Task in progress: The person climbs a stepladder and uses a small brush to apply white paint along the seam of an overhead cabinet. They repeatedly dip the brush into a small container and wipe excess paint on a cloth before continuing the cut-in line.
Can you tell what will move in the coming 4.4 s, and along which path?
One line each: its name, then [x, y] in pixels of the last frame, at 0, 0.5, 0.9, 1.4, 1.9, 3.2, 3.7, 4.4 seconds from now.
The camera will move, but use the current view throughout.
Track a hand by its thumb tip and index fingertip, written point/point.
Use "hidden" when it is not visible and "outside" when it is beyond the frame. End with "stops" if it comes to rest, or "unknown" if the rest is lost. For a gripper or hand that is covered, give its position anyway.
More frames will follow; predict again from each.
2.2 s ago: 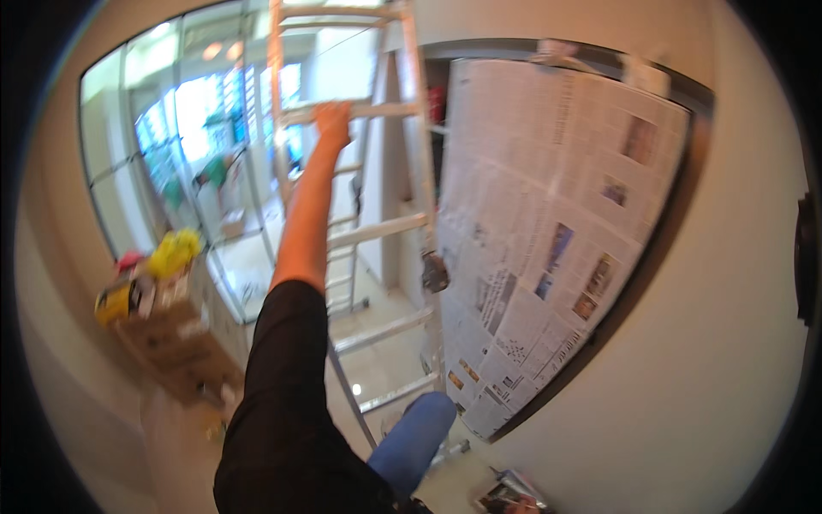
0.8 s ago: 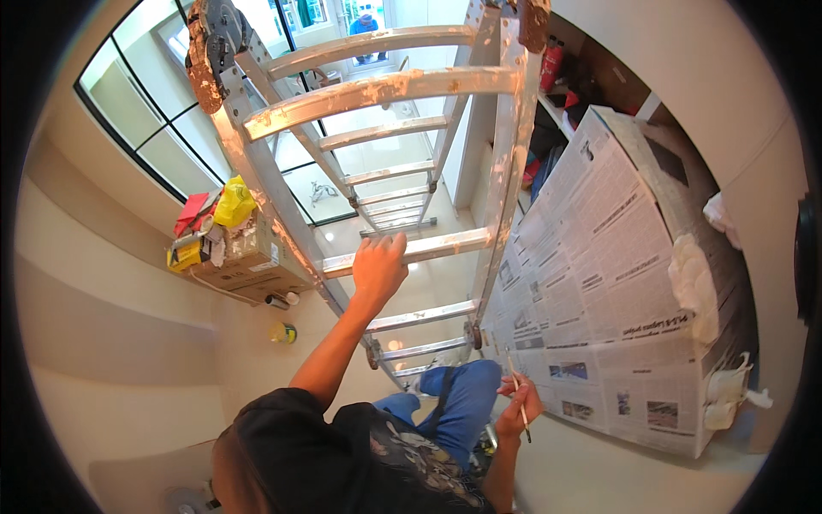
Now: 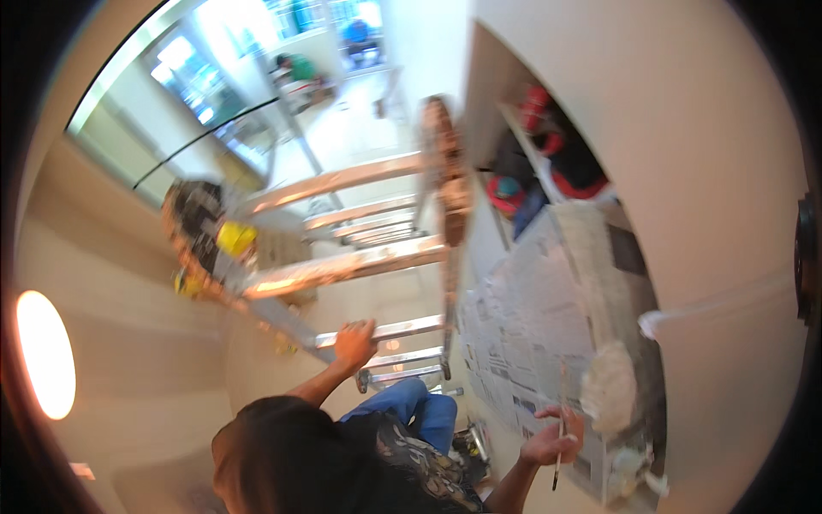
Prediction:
thin paintbrush: [561, 434] [614, 495] outside [595, 501] [592, 501] [599, 458] [618, 437] [582, 495]
small paint cup: [628, 468] [628, 468] [628, 468] [628, 468] [623, 471] [560, 413] [566, 403] [558, 416]
white stirring stick: [655, 483] [655, 483] [655, 483] [655, 483] [646, 484] [664, 438] [676, 403] [621, 407]
left hand: [373, 341]/[371, 329] [366, 333]/[364, 323] [363, 327]/[361, 311] [366, 316]/[378, 295] [459, 377]/[486, 373] [535, 437]/[576, 405] [541, 428]/[578, 396] [530, 438]/[568, 403]
right hand: [571, 439]/[559, 405] outside/[623, 462] outside [607, 474]/[615, 496] [607, 471]/[606, 493] [581, 433]/[617, 424] [595, 416]/[632, 401] [570, 467]/[579, 461]

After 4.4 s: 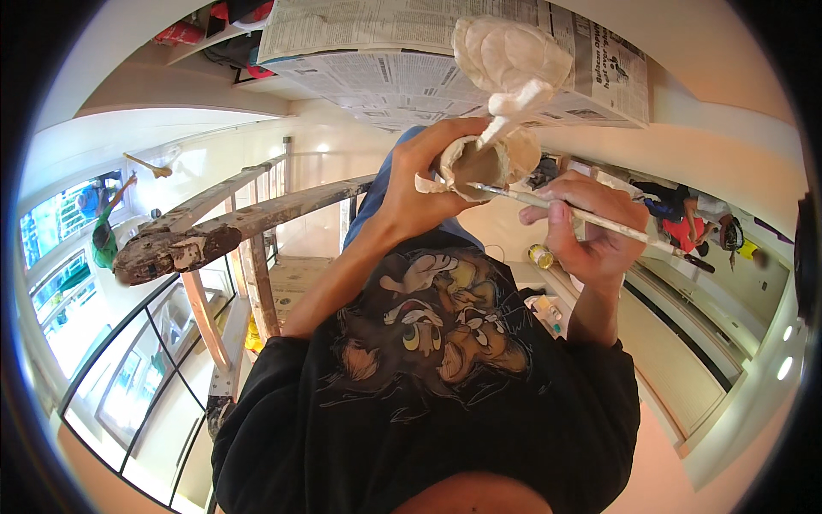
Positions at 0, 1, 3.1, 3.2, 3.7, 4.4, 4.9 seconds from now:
small paint cup: [479, 167] [488, 191] [354, 122] stops
white stirring stick: [509, 111] [540, 151] [320, 72] [323, 69] [320, 64] stops
left hand: [495, 192]/[480, 129] [490, 207]/[503, 149] [401, 125]/[360, 88] [406, 125]/[363, 88] stops

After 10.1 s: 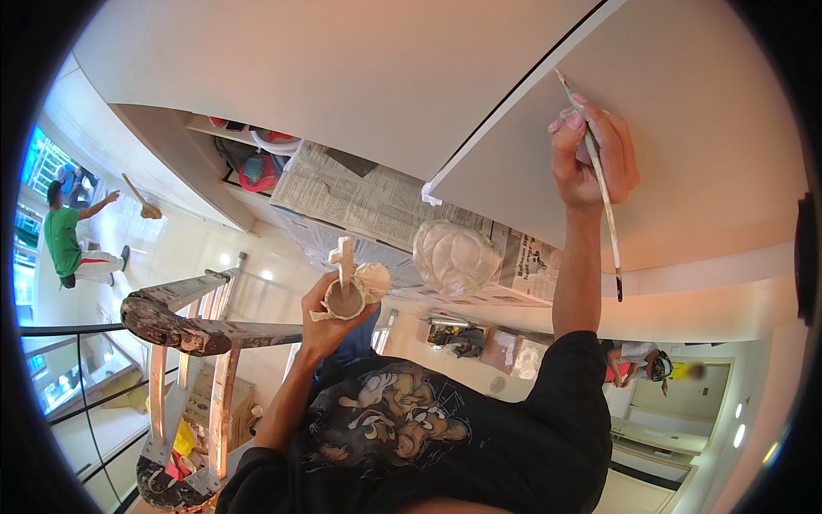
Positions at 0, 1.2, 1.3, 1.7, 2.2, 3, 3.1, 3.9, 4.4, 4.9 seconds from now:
thin paintbrush: [602, 180] [602, 189] [603, 189] [600, 190] [600, 189] [487, 351] [475, 365] [461, 358] [465, 305] [590, 242]
small paint cup: [347, 297] [349, 298] [348, 298] [347, 297] [347, 299] [352, 299] [355, 310] [369, 327] [367, 308] [355, 302]
white stirring stick: [344, 260] [348, 261] [347, 261] [346, 261] [347, 262] [354, 245] [358, 257] [392, 274] [384, 253] [355, 257]
left hand: [373, 310]/[355, 273] [374, 311]/[356, 274] [374, 311]/[356, 274] [373, 310]/[355, 273] [374, 309]/[356, 277] [381, 315]/[357, 274] [382, 323]/[357, 278] [376, 335]/[365, 289] [381, 319]/[361, 276] [381, 312]/[356, 274]
right hand: [569, 112]/[575, 100] [563, 119]/[561, 104] [562, 122]/[563, 107] [566, 119]/[562, 107] [560, 123]/[560, 107] [419, 345]/[415, 333] [397, 355]/[396, 345] [386, 350]/[382, 338] [402, 314]/[400, 306] [551, 200]/[547, 181]

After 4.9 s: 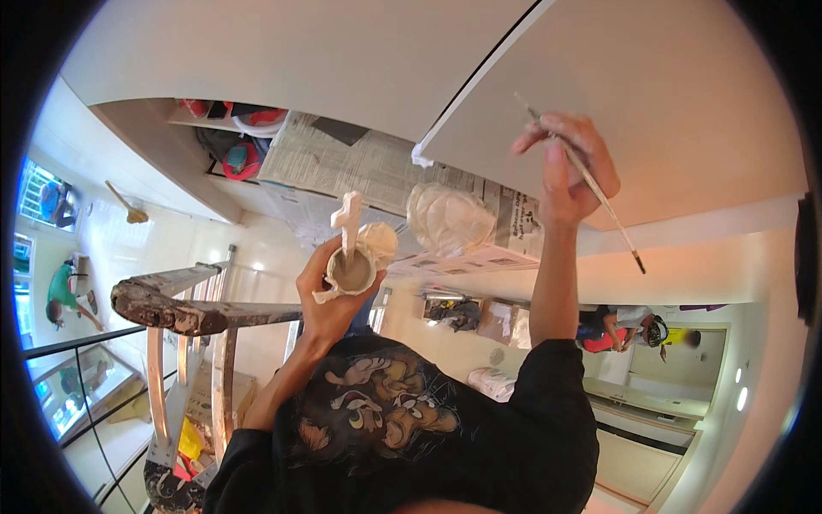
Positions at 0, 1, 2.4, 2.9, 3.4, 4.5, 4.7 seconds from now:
thin paintbrush: [590, 180] [623, 126] [621, 126] [620, 126] [618, 128] [608, 132] [609, 132]
white stirring stick: [349, 222] [358, 233] [364, 232] stops
left hand: [380, 277]/[352, 240] [387, 280]/[358, 244] [390, 277]/[361, 242] [393, 276]/[366, 241] stops
right hand: [547, 142]/[542, 122] [561, 54]/[561, 38] [563, 54]/[563, 40] [562, 53]/[561, 41] [559, 55]/[557, 41] [552, 65]/[544, 45] [554, 64]/[546, 44]

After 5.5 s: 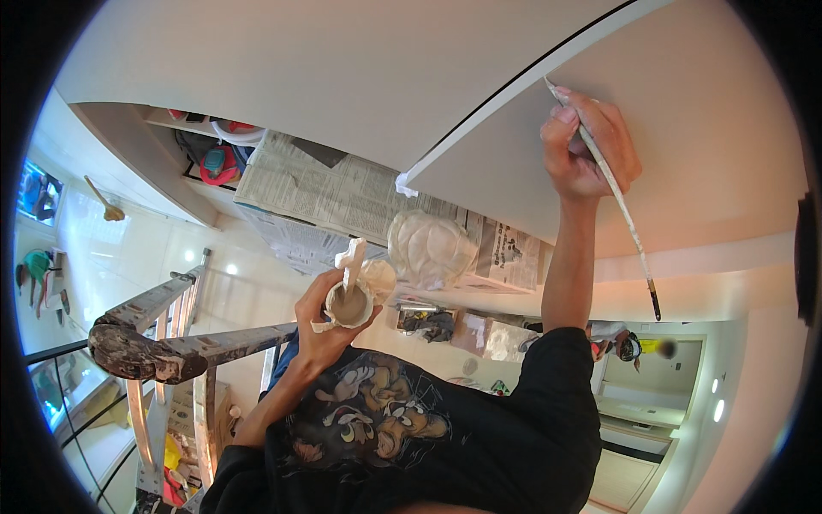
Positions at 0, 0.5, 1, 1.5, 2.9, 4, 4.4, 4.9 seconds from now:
thin paintbrush: [616, 191] [617, 180] [617, 186] [610, 190] [613, 194] [628, 188] [634, 191] [632, 194]
right hand: [564, 107]/[562, 90] [577, 97]/[580, 80] [570, 102]/[569, 84] [559, 109]/[558, 91] [561, 103]/[561, 86] [585, 100]/[577, 83] [590, 107]/[577, 89] [581, 108]/[566, 91]

